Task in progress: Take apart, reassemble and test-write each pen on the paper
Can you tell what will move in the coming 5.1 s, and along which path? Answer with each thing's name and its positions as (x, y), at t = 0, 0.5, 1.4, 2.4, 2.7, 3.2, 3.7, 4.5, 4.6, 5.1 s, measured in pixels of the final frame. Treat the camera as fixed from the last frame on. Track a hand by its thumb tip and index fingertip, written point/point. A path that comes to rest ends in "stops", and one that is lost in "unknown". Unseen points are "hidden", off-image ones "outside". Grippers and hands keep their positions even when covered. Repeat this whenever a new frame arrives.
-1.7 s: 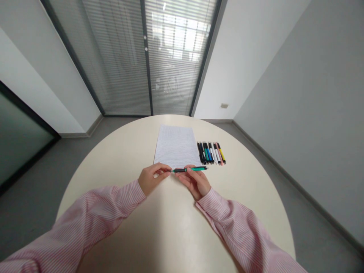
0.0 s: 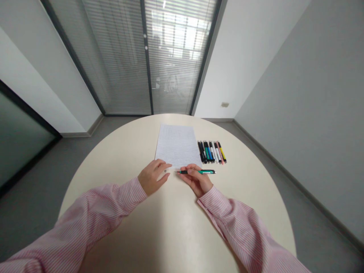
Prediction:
green pen with black grip: (197, 172) (199, 172) (202, 170) (204, 167) (203, 166) (196, 170) (185, 174) stops
left hand: (168, 173)/(172, 167) (167, 171)/(168, 171) (170, 175)/(167, 176) (170, 183)/(175, 182) (173, 188)/(177, 187) (174, 196)/(177, 194) (173, 196)/(176, 194) (167, 204)/(164, 205) stops
right hand: (188, 171)/(188, 168) (191, 170)/(191, 166) (193, 168)/(193, 164) (197, 162)/(197, 162) (201, 162)/(198, 161) (191, 170)/(189, 167) (187, 176)/(178, 169) (178, 211)/(179, 213) (178, 210)/(179, 212) (188, 178)/(183, 179)

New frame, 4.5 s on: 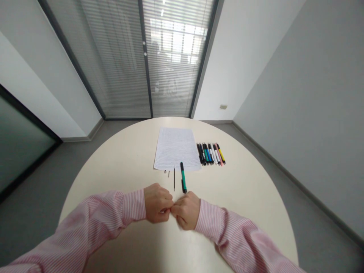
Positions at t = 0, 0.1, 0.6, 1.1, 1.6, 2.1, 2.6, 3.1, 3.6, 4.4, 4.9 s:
green pen with black grip: (183, 177) (183, 177) (183, 177) (185, 173) (189, 169) (190, 169) (194, 169) (184, 177) (185, 177) (184, 177) (181, 179)
thin ink refill: (175, 179) (175, 179) (175, 179) (175, 179) (174, 179) (178, 185) (173, 168) (161, 165) (161, 166) (167, 169) hidden
left hand: (166, 210)/(163, 211) (166, 209)/(163, 211) (167, 209)/(162, 210) (174, 202)/(170, 204) (175, 195)/(177, 193) (172, 186)/(174, 184) (164, 171)/(161, 163) (152, 161)/(150, 156) (151, 162)/(149, 156) (166, 176)/(162, 164) (166, 176)/(167, 174)
right hand: (177, 216)/(178, 218) (177, 216)/(179, 218) (187, 183)/(182, 184) (184, 179)/(183, 180) (190, 174)/(190, 173) (191, 173)/(192, 169) (195, 174)/(191, 172) (186, 180)/(182, 180) (186, 179)/(183, 179) (185, 180)/(183, 179) (183, 183)/(180, 182)

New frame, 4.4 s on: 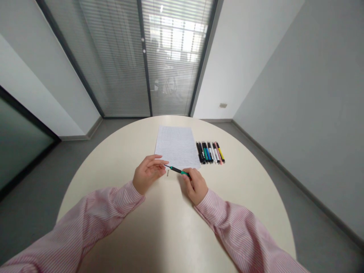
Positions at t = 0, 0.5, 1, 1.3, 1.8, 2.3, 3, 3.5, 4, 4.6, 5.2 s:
small metal spring: (168, 173) (168, 173) (168, 173) (168, 173) (168, 172) (167, 169) (165, 165) (164, 164) (164, 165) (165, 168) hidden
left hand: (165, 172)/(161, 159) (165, 172)/(166, 170) (163, 168)/(164, 164) (166, 172)/(169, 166) (169, 176)/(170, 176) (166, 174)/(166, 173) (162, 164)/(162, 161) (161, 163)/(162, 160) (161, 163)/(161, 161) (164, 167)/(164, 164) (164, 170)/(164, 160)

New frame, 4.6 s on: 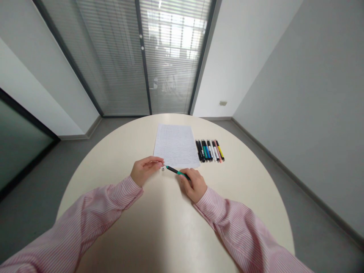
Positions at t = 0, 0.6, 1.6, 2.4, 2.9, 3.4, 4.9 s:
green pen with black grip: (180, 173) (180, 173) (180, 172) (180, 173) (180, 174) (180, 173) (191, 166)
silver pen tip cone: (163, 169) hidden (164, 165) (165, 172) (165, 169) (165, 168) (175, 175)
left hand: (163, 165)/(163, 162) (163, 168)/(163, 158) (164, 166)/(163, 163) (165, 171)/(165, 175) (165, 171)/(165, 168) (165, 170)/(165, 167) (170, 179)/(170, 175)
right hand: (182, 176)/(179, 176) (181, 177)/(179, 176) (182, 175)/(180, 173) (182, 175)/(180, 171) (180, 177)/(181, 175) (183, 174)/(182, 176) (204, 154)/(198, 158)

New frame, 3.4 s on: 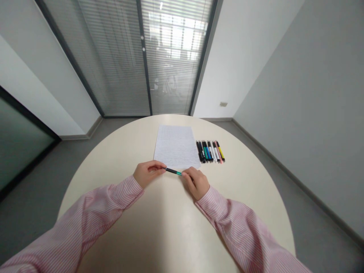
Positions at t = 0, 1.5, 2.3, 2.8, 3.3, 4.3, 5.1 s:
green pen with black grip: (180, 174) (191, 167) (195, 162) (190, 150) (194, 160) (191, 156) (190, 156)
silver pen tip cone: (165, 168) (175, 175) (187, 175) (174, 150) hidden hidden hidden
left hand: (165, 171)/(165, 168) (170, 180)/(170, 175) (169, 186)/(164, 189) (169, 180)/(170, 180) (171, 183)/(176, 176) stops
right hand: (183, 175)/(182, 176) (204, 155)/(198, 159) (205, 142)/(203, 155) (197, 142)/(185, 145) (179, 156)/(181, 158) (179, 157)/(184, 163) (181, 157)/(185, 163)

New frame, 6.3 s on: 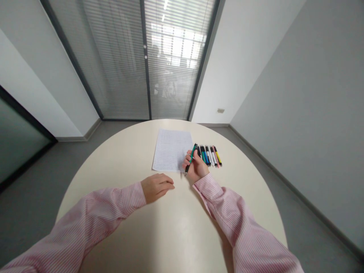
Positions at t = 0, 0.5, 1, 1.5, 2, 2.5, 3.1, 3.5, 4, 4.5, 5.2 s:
green pen with black grip: (191, 159) (197, 164) (206, 159) (227, 154) (221, 155) (220, 155) (220, 155) (220, 155) (220, 155) (220, 155) hidden
silver pen tip cone: (185, 174) (187, 180) (195, 172) hidden hidden hidden hidden hidden hidden hidden hidden
left hand: (169, 189)/(174, 188) (168, 188)/(175, 188) (168, 189)/(174, 189) (168, 189)/(174, 189) (168, 189)/(174, 188) (170, 190)/(174, 187) (174, 196)/(179, 177) (173, 198)/(180, 178) (173, 199)/(180, 179) (173, 199)/(180, 179) (170, 189)/(180, 178)
right hand: (197, 149)/(191, 151) (208, 149)/(201, 165) (218, 146)/(207, 149) (228, 159)/(231, 162) (224, 159)/(224, 161) (177, 198)/(172, 184) (175, 201)/(173, 185) (175, 204)/(171, 185) (175, 204)/(171, 185) (174, 205)/(171, 187) (197, 153)/(211, 143)

